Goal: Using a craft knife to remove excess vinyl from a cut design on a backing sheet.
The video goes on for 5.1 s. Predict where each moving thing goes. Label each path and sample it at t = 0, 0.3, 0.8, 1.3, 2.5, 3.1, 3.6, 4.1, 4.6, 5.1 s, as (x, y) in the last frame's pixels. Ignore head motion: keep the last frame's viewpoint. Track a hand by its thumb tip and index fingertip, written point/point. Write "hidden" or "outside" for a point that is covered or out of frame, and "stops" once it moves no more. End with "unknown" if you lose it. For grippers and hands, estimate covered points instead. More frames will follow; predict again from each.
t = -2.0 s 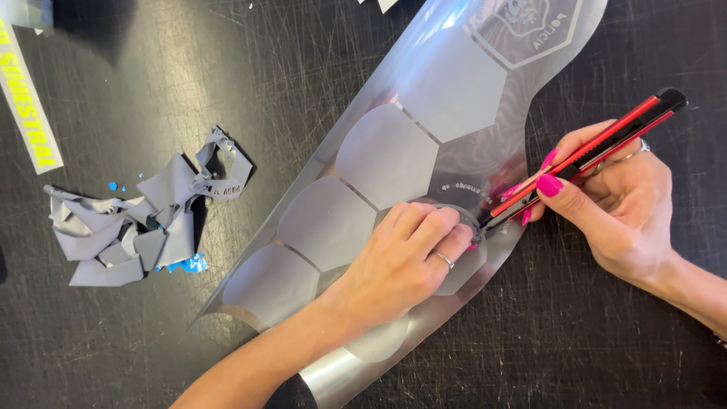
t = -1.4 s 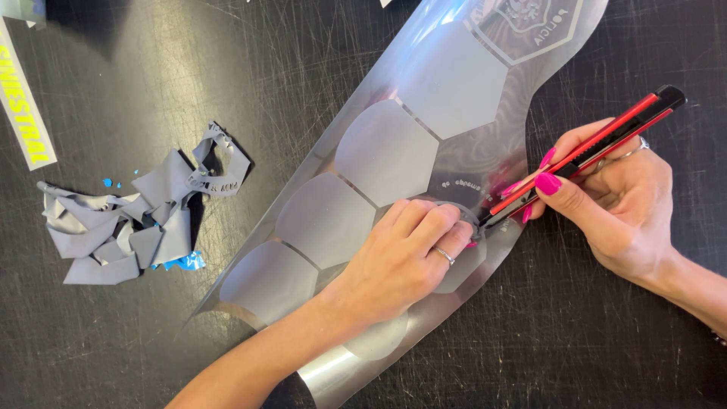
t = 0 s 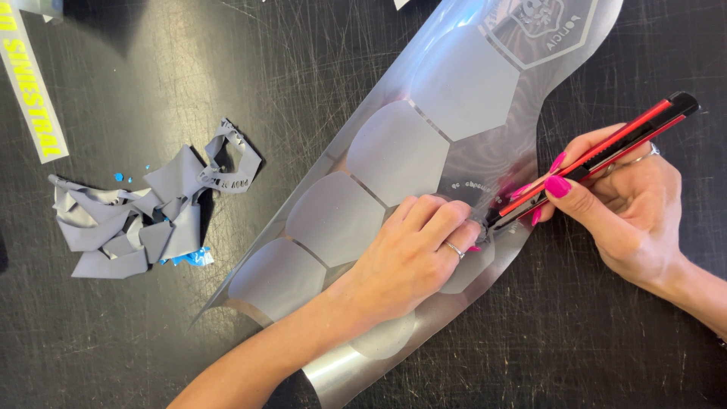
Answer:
small gray vinyl strip with letter cutouts: (480, 233) (481, 233) (482, 233) (481, 234) (458, 231) (449, 227) (451, 225) (454, 229) hidden hidden
left hand: (452, 228)/(463, 226) (453, 227)/(465, 228) (455, 226)/(469, 227) (450, 223)/(465, 229) (461, 229)/(475, 236) (462, 238)/(475, 238) (460, 237)/(476, 236) (452, 234)/(478, 246) (460, 230)/(470, 235) (461, 231)/(469, 240)
right hand: (550, 177)/(552, 215) (550, 180)/(560, 190) (552, 176)/(556, 223) (552, 181)/(555, 206) (548, 184)/(554, 213) (547, 186)/(557, 181) (550, 184)/(561, 188) (549, 189)/(558, 188) (545, 188)/(558, 185) (548, 191)/(549, 197)

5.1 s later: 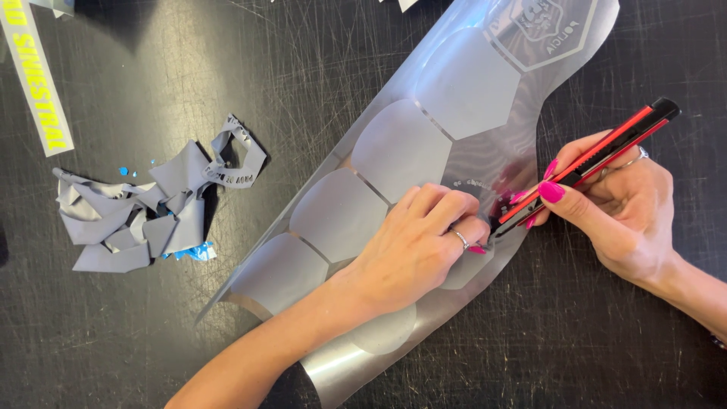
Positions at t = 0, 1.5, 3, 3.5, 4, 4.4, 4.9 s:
left hand: (463, 227)/(470, 235) (445, 229)/(473, 241) stops
right hand: (547, 188)/(548, 194) (539, 191)/(553, 221) (542, 194)/(556, 227) (537, 194)/(539, 229) (538, 194)/(546, 230) (536, 194)/(546, 225) (549, 190)/(576, 231)

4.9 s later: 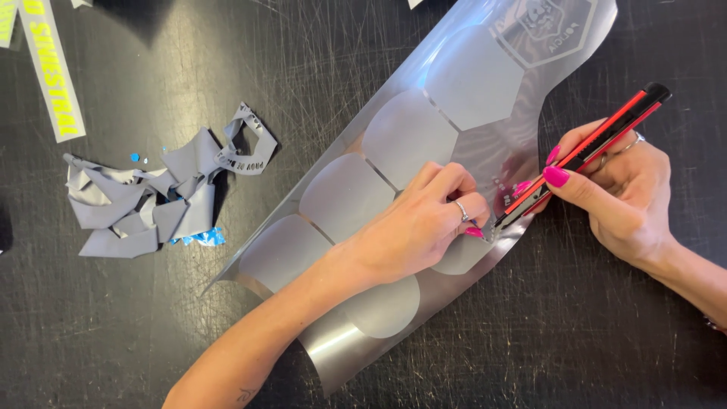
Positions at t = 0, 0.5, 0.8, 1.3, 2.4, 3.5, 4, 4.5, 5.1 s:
red and black craft knife: (583, 157) (608, 153) (609, 148) (587, 159) (652, 147) (682, 184) (637, 196) (619, 169) (617, 173)
clear backing sheet with gray vinyl shapes: (433, 156) (435, 155) (436, 150) (440, 158) (432, 156) (431, 156) (436, 160) (439, 177) (438, 168)
left hand: (456, 215)/(475, 228) (455, 213)/(485, 220) (460, 215)/(486, 216) (467, 229)/(491, 205) (475, 219)/(485, 221) (474, 220)/(486, 221) (487, 222)/(491, 224) (484, 233)/(480, 232) (465, 216)/(488, 226)
right hand: (551, 175)/(577, 214) (592, 161)/(585, 154) (591, 156)/(588, 155) (551, 171)/(553, 203) (621, 162)/(608, 143) (627, 188)/(641, 169) (586, 212)/(610, 187) (591, 177)/(584, 167) (589, 176)/(575, 198)

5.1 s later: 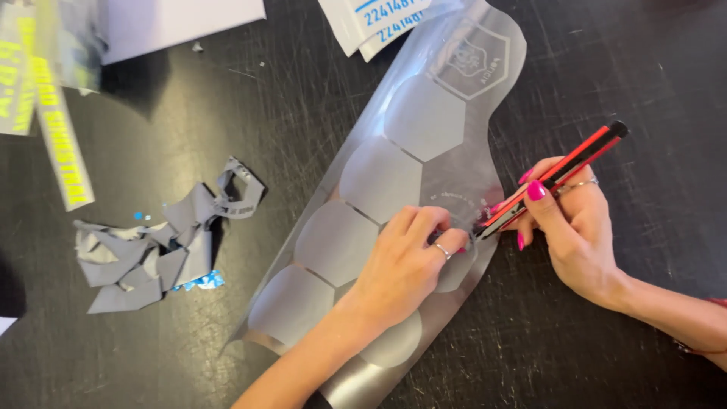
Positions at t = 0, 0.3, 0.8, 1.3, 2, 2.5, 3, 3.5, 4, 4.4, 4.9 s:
red and black craft knife: (552, 180) (546, 186) (537, 195) (538, 193) (538, 196) (537, 194) (539, 191) (543, 184) stops
small gray vinyl strip with letter cutouts: (465, 239) (461, 235) (461, 242) (465, 256) (463, 248) (464, 242) (459, 244) (460, 235) stops
right hand: (530, 185)/(524, 206) (521, 193)/(518, 217) (516, 201)/(511, 211) (515, 200)/(513, 219) (511, 201)/(516, 256) (513, 201)/(518, 254) (515, 197)/(519, 243) (518, 195)/(514, 245) stops

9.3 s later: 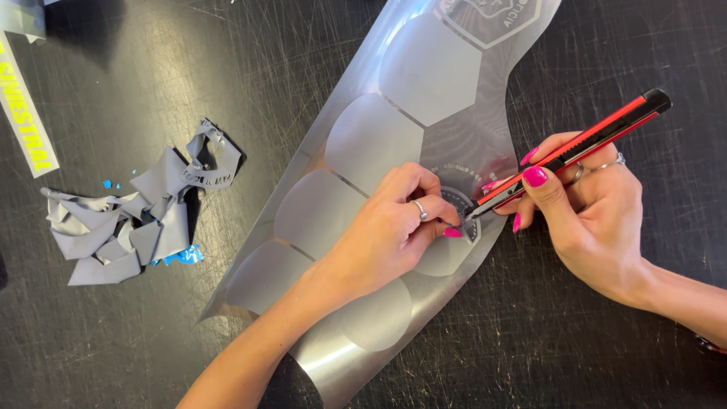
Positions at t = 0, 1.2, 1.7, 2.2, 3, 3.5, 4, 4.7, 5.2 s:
small gray vinyl strip with letter cutouts: (463, 210) (460, 215) (460, 215) (463, 216) (463, 207) (465, 209) (451, 238) (465, 216) (467, 214)
left hand: (439, 219)/(455, 224) (425, 223)/(445, 231) (423, 222)/(445, 230) (424, 221)/(448, 227) (420, 230)/(459, 233) (419, 228)/(458, 233) (439, 244)/(462, 234) (437, 225)/(460, 239) (443, 228)/(459, 233)
right hand: (531, 170)/(526, 223) (530, 169)/(527, 219) (530, 169)/(527, 221) (531, 169)/(527, 184) (533, 169)/(528, 224) (537, 166)/(531, 197) (536, 169)/(554, 236) (531, 174)/(534, 233) (528, 174)/(529, 206)

